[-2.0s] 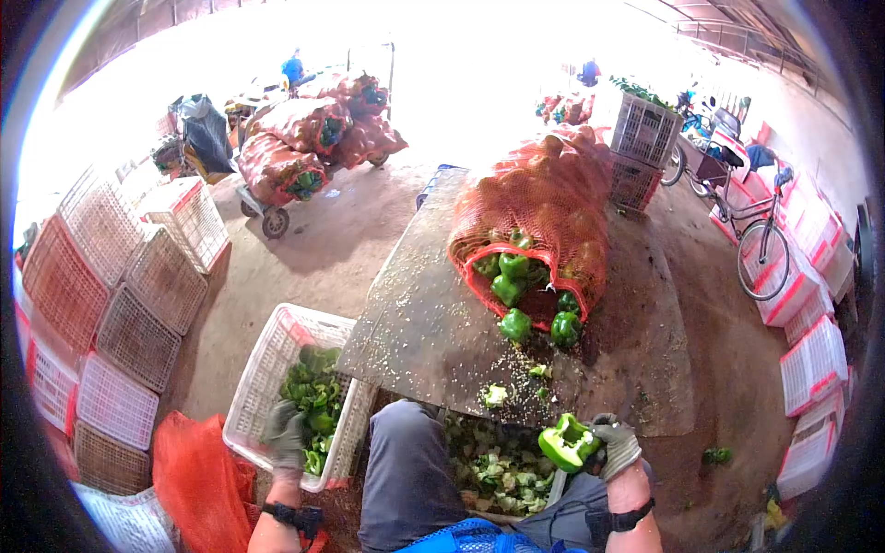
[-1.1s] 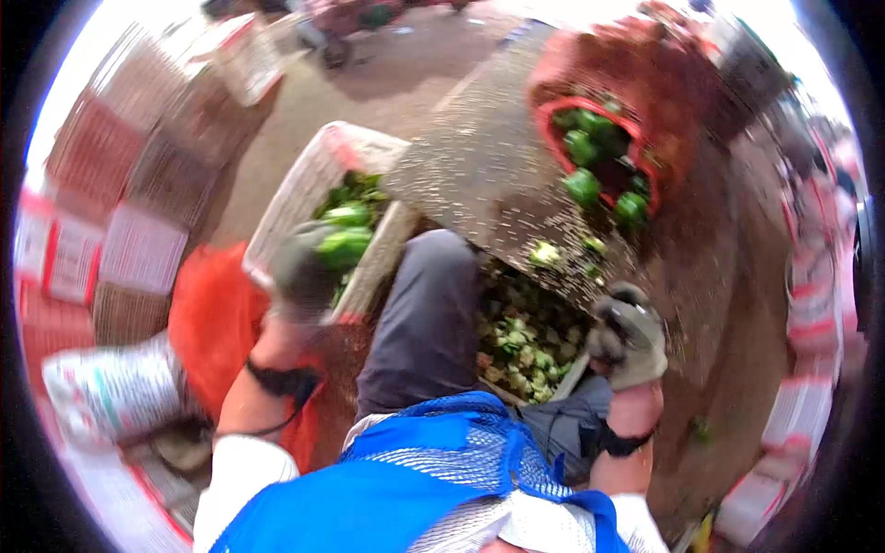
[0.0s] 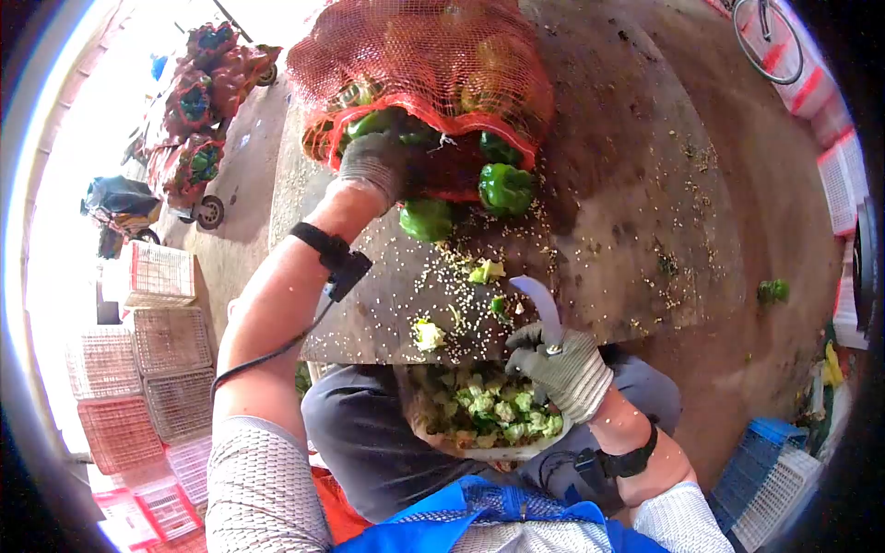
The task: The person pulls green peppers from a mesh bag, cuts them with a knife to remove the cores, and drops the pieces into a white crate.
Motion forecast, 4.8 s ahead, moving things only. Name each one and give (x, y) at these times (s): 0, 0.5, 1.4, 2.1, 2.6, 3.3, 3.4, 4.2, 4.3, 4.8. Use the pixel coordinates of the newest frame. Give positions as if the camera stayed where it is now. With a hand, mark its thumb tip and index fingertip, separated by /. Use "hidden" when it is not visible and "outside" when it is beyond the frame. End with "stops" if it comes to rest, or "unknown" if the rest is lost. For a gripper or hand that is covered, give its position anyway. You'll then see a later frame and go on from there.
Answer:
curved knife: (543, 304) (543, 311) (498, 327) (484, 305) (473, 287) (495, 317) (501, 313) (468, 332) (480, 317) (479, 298)
green bell pepper: (392, 182) (393, 194) (436, 301) (365, 241) (409, 279) (458, 341) (462, 337) (461, 333) (461, 337) (457, 327)
left hand: (419, 156)/(428, 143) (398, 190)/(402, 178) (476, 328)/(417, 272) (303, 245)/(344, 219) (376, 259)/(407, 245) (451, 383)/(465, 313) (452, 380)/(467, 310) (454, 345)/(462, 315) (450, 349)/(457, 328) (441, 328)/(449, 307)
right hand: (516, 354)/(514, 340) (526, 359)/(517, 322) (478, 356)/(473, 314) (419, 325)/(433, 311) (442, 323)/(455, 253) (464, 382)/(465, 309) (471, 376)/(470, 310) (466, 365)/(474, 301) (461, 362)/(466, 306) (451, 361)/(454, 305)

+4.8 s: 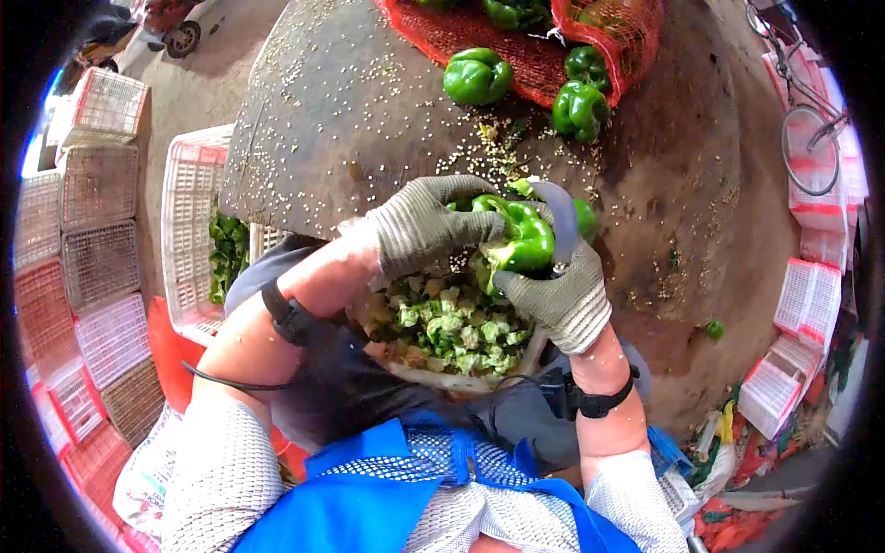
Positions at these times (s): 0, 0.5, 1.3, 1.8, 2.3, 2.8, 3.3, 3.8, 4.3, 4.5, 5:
curved knife: (563, 216) (588, 214) (589, 194) (631, 221) (589, 235) (569, 237) (547, 240) (540, 230) (560, 235) (566, 241) (557, 255)
green bell pepper: (514, 238) (525, 206) (525, 230) (563, 258) (520, 254) (530, 227) (498, 233) (516, 238) (527, 254) (529, 269) (532, 286)
green pepper half: hidden hidden (441, 224) (177, 246) hidden hidden hidden hidden hidden hidden hidden
left hand: (502, 233)/(501, 209) (507, 170)/(501, 172) (484, 189)/(495, 206) (151, 219)/(174, 211) (361, 265)/(369, 255) (529, 232)/(527, 239) (501, 270)/(522, 231) (544, 275)/(548, 247) (531, 312)/(545, 263) (514, 280)/(529, 259) (522, 340)/(525, 312)
right hand: (501, 278)/(521, 210) (508, 263)/(554, 187) (523, 261)/(520, 235) (580, 296)/(556, 262) (508, 295)/(525, 249) (519, 271)/(560, 206) (481, 299)/(533, 196) (478, 292)/(520, 200) (499, 299)/(544, 200) (506, 316)/(536, 206) (507, 324)/(522, 237)

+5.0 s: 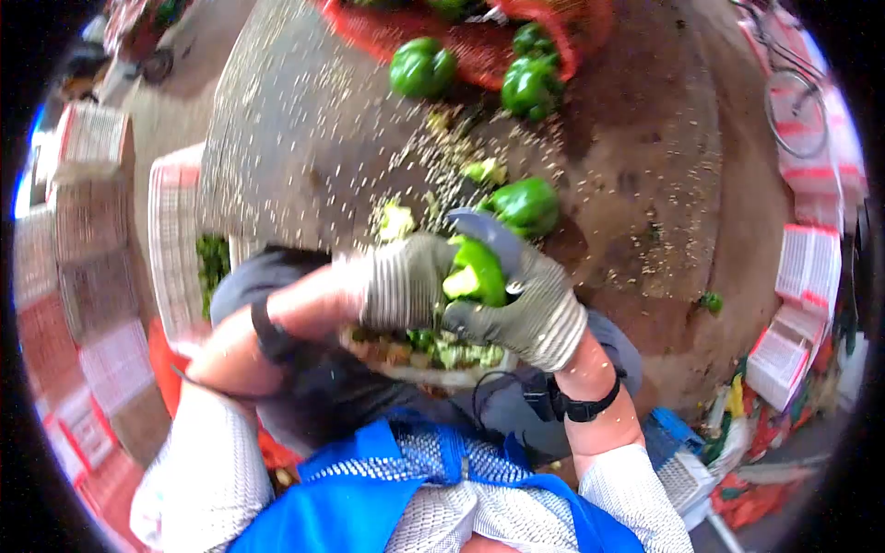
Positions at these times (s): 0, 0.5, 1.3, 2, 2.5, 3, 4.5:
curved knife: (495, 235) (503, 220) (549, 179) (475, 257) (601, 250) (682, 245) (477, 204)
green bell pepper: (477, 271) (457, 283) (486, 255) (404, 328) hidden hidden hidden
green bell pepper: (524, 207) (524, 207) (524, 207) (524, 207) (524, 207) (532, 223) (424, 171)
left hand: (473, 328)/(479, 299) (416, 344)/(454, 314) (405, 384)/(441, 349) (368, 355)/(389, 341) (179, 295)/(137, 272) (550, 221)/(550, 195) (462, 237)/(421, 113)
right hand: (449, 311)/(455, 220) (436, 311)/(439, 236) (499, 237)/(478, 214) (447, 336)/(403, 276) (599, 328)/(535, 278) (635, 271)/(608, 251) (445, 248)/(444, 212)

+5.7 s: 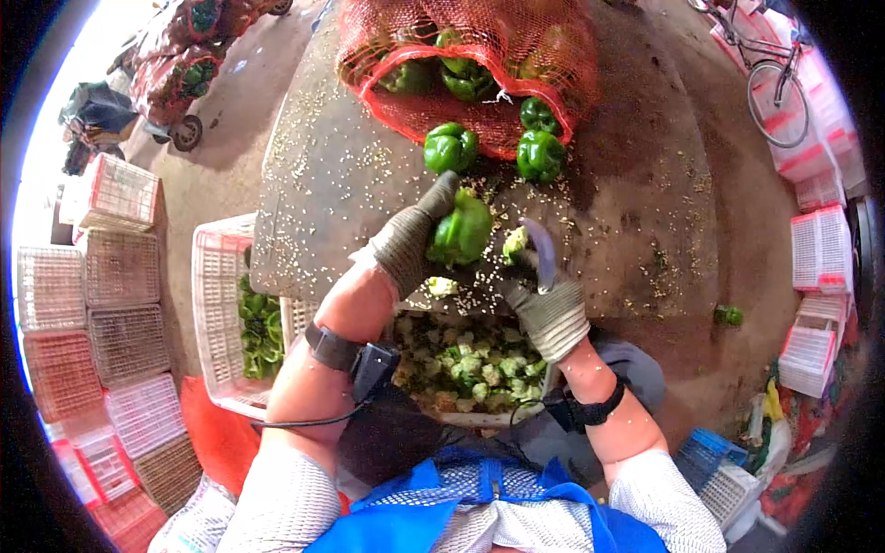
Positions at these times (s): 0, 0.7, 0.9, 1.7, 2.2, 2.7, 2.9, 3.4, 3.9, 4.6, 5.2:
curved knife: (545, 252) (574, 236) (580, 231) (585, 202) (575, 232) (557, 255) (549, 265) (525, 274) (507, 286) (538, 260) (571, 232)
green bell pepper: (460, 231) (529, 270) (534, 267) (519, 236) (517, 277) (518, 301) (502, 321) (507, 303) (492, 309) (510, 302) (524, 287)
green pepper half: hidden hidden hidden (441, 196) (346, 182) hidden hidden hidden hidden hidden hidden
left hand: (443, 175)/(474, 201) (503, 224)/(523, 239) (542, 269)/(523, 229) (396, 158)/(452, 165) (325, 163)/(346, 168) (271, 317)/(258, 293) (473, 364)/(468, 310) (511, 342)/(517, 301) (491, 340)/(499, 311) (500, 349)/(514, 323) (470, 265)/(465, 227)
right hand: (501, 284)/(526, 225) (524, 290)/(538, 224) (531, 274)/(536, 222) (546, 235)/(516, 217) (549, 272)/(520, 262) (561, 299)/(535, 284) (520, 313)/(502, 278) (493, 315)/(504, 246) (477, 323)/(482, 257) (498, 324)/(497, 282) (551, 265)/(521, 260)

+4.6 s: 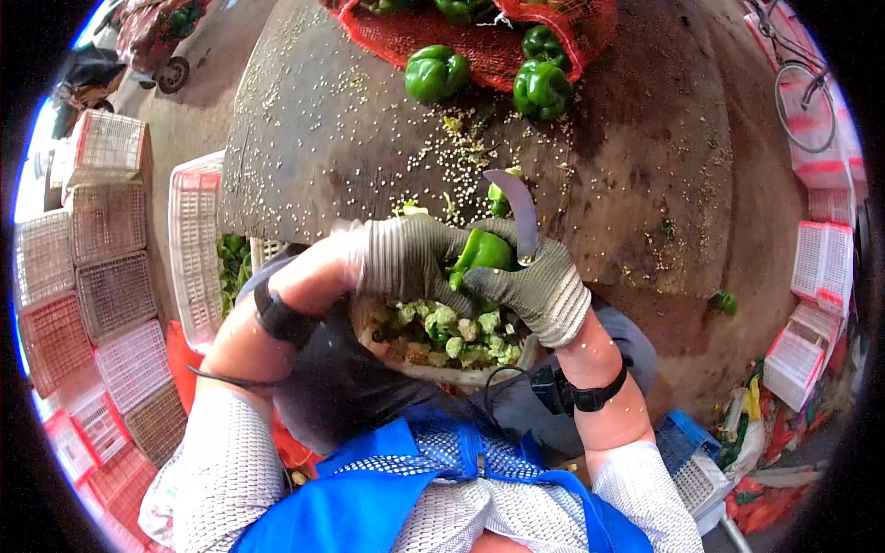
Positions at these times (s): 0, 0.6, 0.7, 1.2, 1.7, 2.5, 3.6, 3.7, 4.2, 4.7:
curved knife: (523, 210) (568, 181) (566, 179) (580, 182) (525, 248) (584, 219) (491, 228) (484, 229) (564, 208) (559, 196)
green bell pepper: (483, 259) (505, 243) (501, 240) (515, 237) (356, 274) hidden hidden hidden hidden hidden
green bell pepper: (437, 73) (437, 73) (437, 73) (437, 73) (437, 73) (437, 73) (467, 199) (467, 165) (450, 192) (500, 230)
left hand: (466, 315)/(487, 284) (439, 208)/(438, 162) (436, 205)/(440, 163) (438, 184)/(462, 182) (340, 331)/(339, 304) (422, 130)/(379, 40) (495, 264)/(447, 105) (530, 232)/(436, 85) (414, 123)/(478, 152) (521, 252)/(494, 195)
right hand: (463, 287)/(470, 232) (538, 219)/(504, 207) (533, 219)/(500, 205) (538, 223)/(514, 198) (504, 271)/(455, 242) (539, 255)/(516, 238) (479, 242)/(473, 221) (459, 240)/(457, 231) (503, 248)/(556, 159) (502, 257)/(536, 164)

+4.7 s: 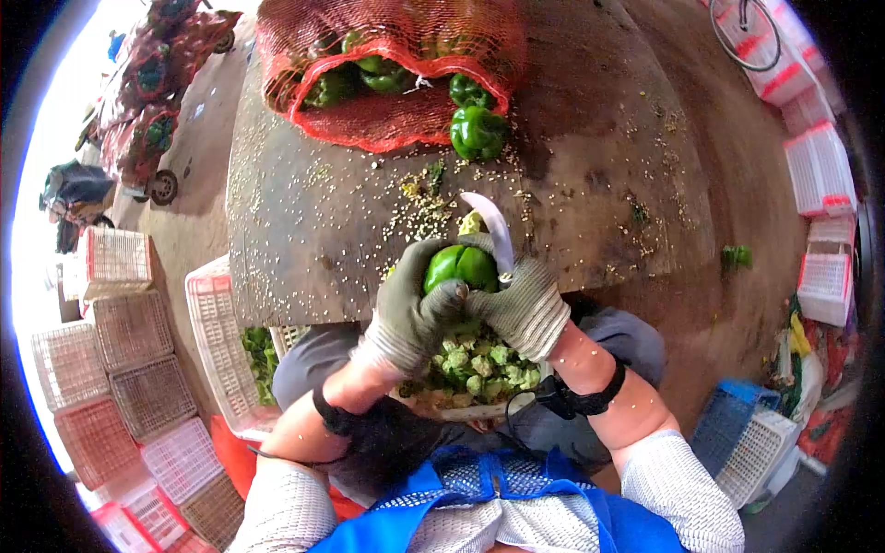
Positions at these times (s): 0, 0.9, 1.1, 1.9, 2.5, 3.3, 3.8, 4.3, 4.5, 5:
curved knife: (498, 228) hidden hidden (511, 213) (482, 208) (490, 227) (490, 239) (491, 240) (497, 237) (503, 210)
green bell pepper: (460, 272) (467, 285) (477, 296) (475, 267) (442, 267) (459, 284) (471, 292) (470, 291) (475, 289) (481, 272)
green pepper half: hidden (261, 241) (208, 341) hidden hidden hidden hidden hidden hidden hidden
left hand: (468, 287)/(448, 244) (224, 225)/(258, 215) (183, 329)/(198, 323) (452, 262)/(454, 260) (427, 227)/(448, 229) (467, 328)/(477, 265) (482, 322)/(495, 302) (475, 328)/(486, 299) (475, 334)/(490, 308) (481, 278)/(497, 272)
right hand: (465, 295)/(469, 208) (470, 285)/(471, 232) (484, 295)/(471, 245) (462, 278)/(472, 237) (429, 269)/(440, 201) (447, 283)/(457, 248) (455, 286)/(470, 273) (447, 302)/(459, 209) (458, 309)/(468, 208) (470, 264)/(469, 218)

